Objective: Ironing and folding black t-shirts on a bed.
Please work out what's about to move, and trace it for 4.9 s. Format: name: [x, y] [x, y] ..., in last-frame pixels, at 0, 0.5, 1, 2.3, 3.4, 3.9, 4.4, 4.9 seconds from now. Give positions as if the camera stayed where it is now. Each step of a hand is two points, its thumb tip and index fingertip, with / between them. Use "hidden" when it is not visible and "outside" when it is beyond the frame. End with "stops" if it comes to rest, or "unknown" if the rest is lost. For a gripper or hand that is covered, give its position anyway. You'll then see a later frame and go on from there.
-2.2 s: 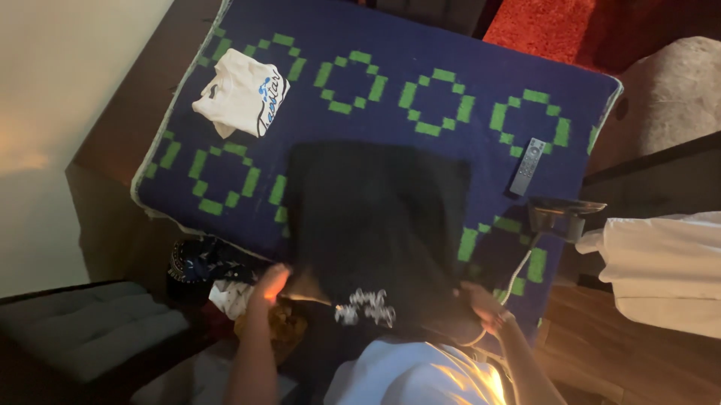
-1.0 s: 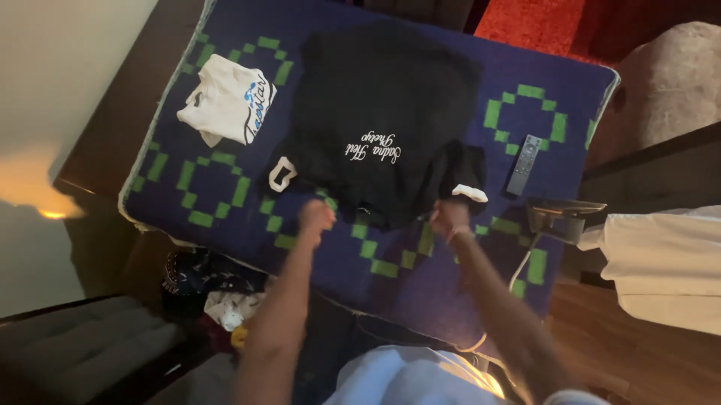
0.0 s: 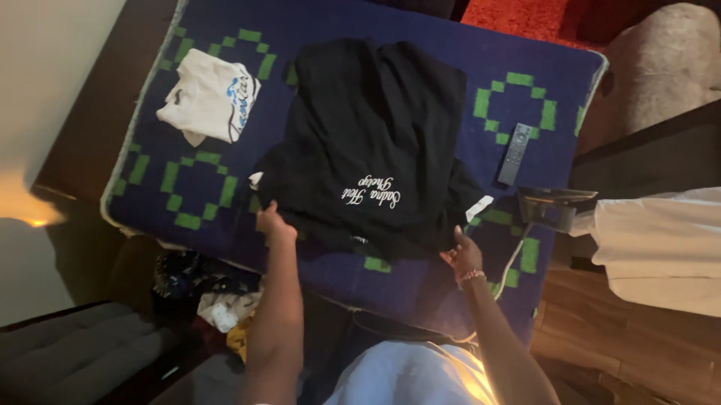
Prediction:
black t-shirt with white lettering and number 90: [372, 152] [370, 168] [366, 174] [359, 181] [352, 176] stops
corded clothes iron: [554, 207] [554, 207] [554, 207] [551, 195] [408, 161] [382, 168] [362, 174] [326, 259]
left hand: [275, 198]/[269, 199] [264, 251]/[255, 249] [296, 269]/[282, 270] [485, 279]/[489, 275] [367, 216]/[347, 199] [366, 221]/[346, 205] [364, 222]/[344, 205] [293, 250]/[277, 237]
right hand: [456, 228]/[449, 233] [465, 261]/[462, 263] [444, 275]/[440, 281] [555, 200]/[568, 201] [424, 165]/[437, 175] [402, 175]/[421, 181] [384, 174]/[396, 178] [361, 271]/[377, 262]

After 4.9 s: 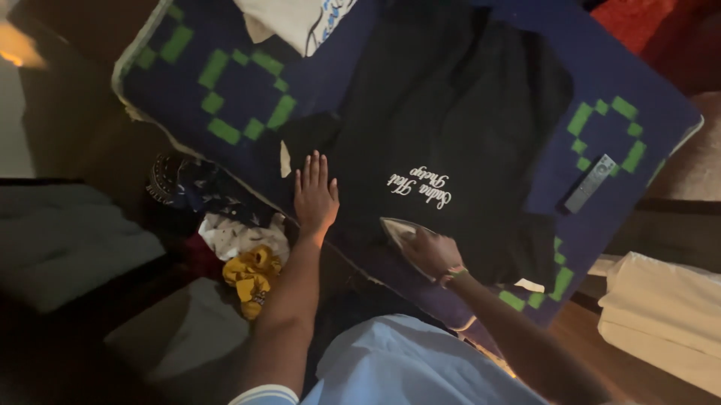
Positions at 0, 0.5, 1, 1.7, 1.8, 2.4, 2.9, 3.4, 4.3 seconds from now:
corded clothes iron: [412, 241] [387, 140] [377, 199] [373, 207] [385, 234] [512, 198] [427, 242] [457, 149] [465, 174]
left hand: [335, 179]/[322, 155] [332, 182]/[327, 158] [324, 173]/[314, 153] [324, 178]/[316, 159] [324, 180]/[316, 160] [319, 180]/[312, 160] [384, 181]/[378, 157] [379, 180]/[370, 155] [373, 180]/[364, 154]
right hand: [403, 243]/[417, 239] [384, 115]/[395, 127] [373, 184]/[388, 196] [358, 207]/[369, 205] [375, 231]/[392, 230] [521, 177]/[531, 185] [420, 237]/[426, 239] [458, 128]/[470, 138] [466, 158]/[480, 173]

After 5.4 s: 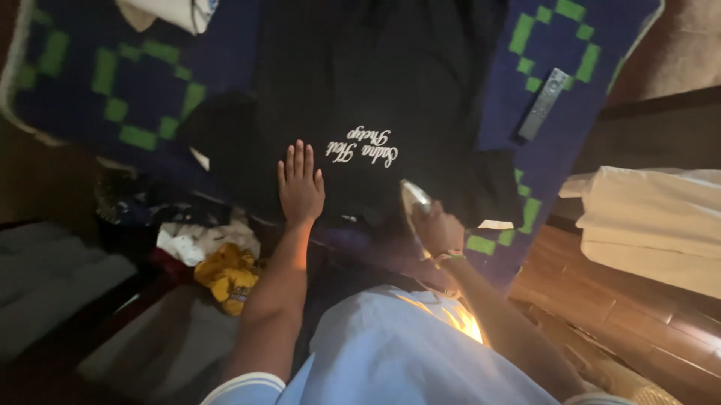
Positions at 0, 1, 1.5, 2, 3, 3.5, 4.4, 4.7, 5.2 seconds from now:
corded clothes iron: [421, 216] [348, 153] [333, 135] [344, 140] [337, 93] [361, 32] [436, 147] [433, 121] [419, 84]
left hand: [320, 167]/[309, 141] [297, 135]/[276, 112] [282, 93]/[276, 91] [256, 110]/[247, 102] [297, 122]/[282, 100] [296, 118]/[280, 95] [270, 110]/[248, 85] [354, 101]/[345, 73] [358, 49]/[349, 16]
right hand: [411, 208]/[427, 213] [337, 149]/[353, 147] [323, 127]/[341, 125] [334, 121]/[353, 130] [327, 83]/[345, 81] [352, 4]/[371, 13] [440, 128]/[451, 141] [435, 100]/[446, 111] [416, 67]/[427, 73]

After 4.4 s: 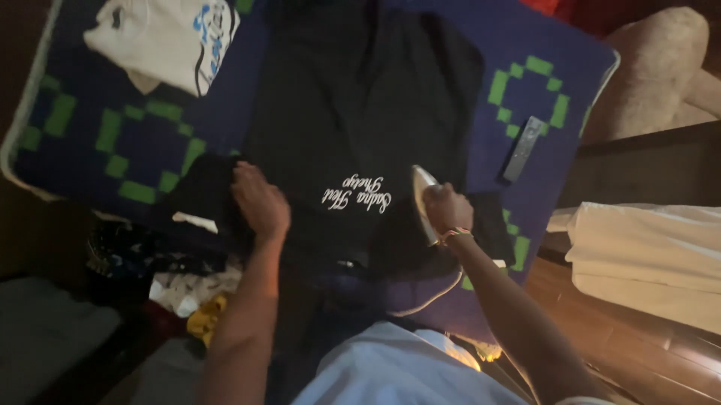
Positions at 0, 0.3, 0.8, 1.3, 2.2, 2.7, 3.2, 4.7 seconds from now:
black t-shirt with white lettering and number 90: [360, 141] [360, 141] [360, 141] [360, 141] [360, 141] [357, 132] [354, 125] [382, 140]
corded clothes iron: [430, 202] [431, 177] [419, 136] [435, 124] [415, 181] [432, 228] [410, 235] [563, 245]
left hand: [271, 184]/[250, 164] [348, 167]/[338, 143] [347, 122]/[337, 96] [345, 125]/[336, 97] [310, 108]/[292, 78] [290, 184]/[263, 164] [303, 204]/[285, 181] [399, 257]/[414, 226]
right hand: [431, 186]/[444, 195] [423, 160]/[436, 168] [402, 133]/[414, 136] [426, 111]/[437, 123] [400, 173]/[412, 180] [414, 209]/[424, 216] [394, 215]/[403, 221] [541, 240]/[545, 236]

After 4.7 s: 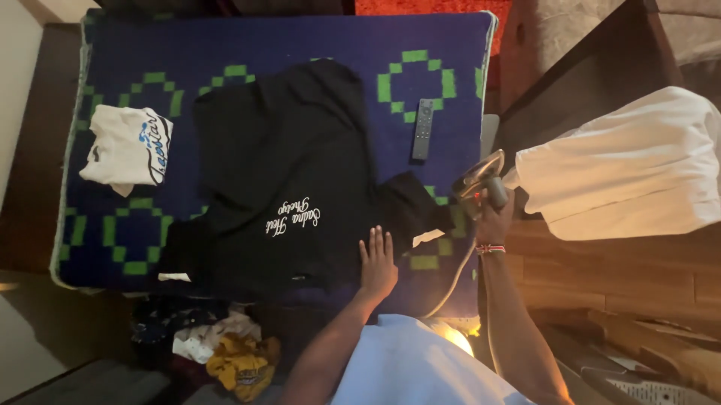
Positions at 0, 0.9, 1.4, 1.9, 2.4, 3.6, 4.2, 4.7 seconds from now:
black t-shirt with white lettering and number 90: [293, 182] [297, 184] [277, 191] [216, 190] [264, 330] [329, 196] [331, 205] [324, 199]
corded clothes iron: [482, 183] [493, 197] [471, 182] stops
left hand: [390, 264]/[385, 232] [368, 208]/[363, 198] [359, 215]/[363, 210] outside outside [271, 282]/[251, 288] [261, 308]/[261, 307] [344, 257]/[336, 236]
right hand: [486, 189]/[492, 184] [485, 212]/[488, 208] [356, 255]/[365, 212] [344, 205]/[345, 195] [400, 173]/[395, 157] [412, 247]/[429, 241] [440, 250]/[439, 255] [476, 232]/[511, 237]

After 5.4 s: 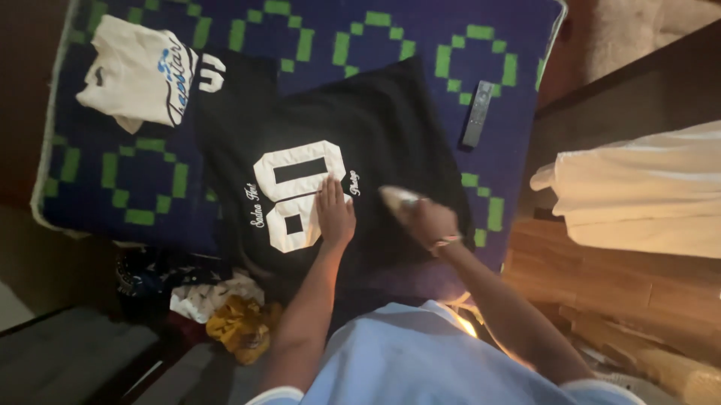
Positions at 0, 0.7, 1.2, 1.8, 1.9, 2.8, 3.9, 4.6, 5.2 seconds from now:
corded clothes iron: [410, 211] [387, 155] [386, 82] [343, 97] [346, 89] [433, 201] [422, 257] [388, 172] [377, 92]
left hand: [351, 200]/[335, 179] [345, 181]/[327, 159] [340, 175]/[321, 155] [320, 125]/[306, 102] [318, 123]/[303, 100] [318, 128]/[303, 105] [363, 239]/[356, 217] [365, 199]/[352, 178] [318, 152]/[300, 135]
right hand: [405, 209]/[421, 213] [383, 178]/[401, 179] [398, 81]/[412, 89] [356, 122]/[369, 115] [362, 110]/[374, 107] [440, 205]/[460, 211] [410, 281]/[411, 245] [388, 177]/[402, 176] [381, 95]/[398, 98]

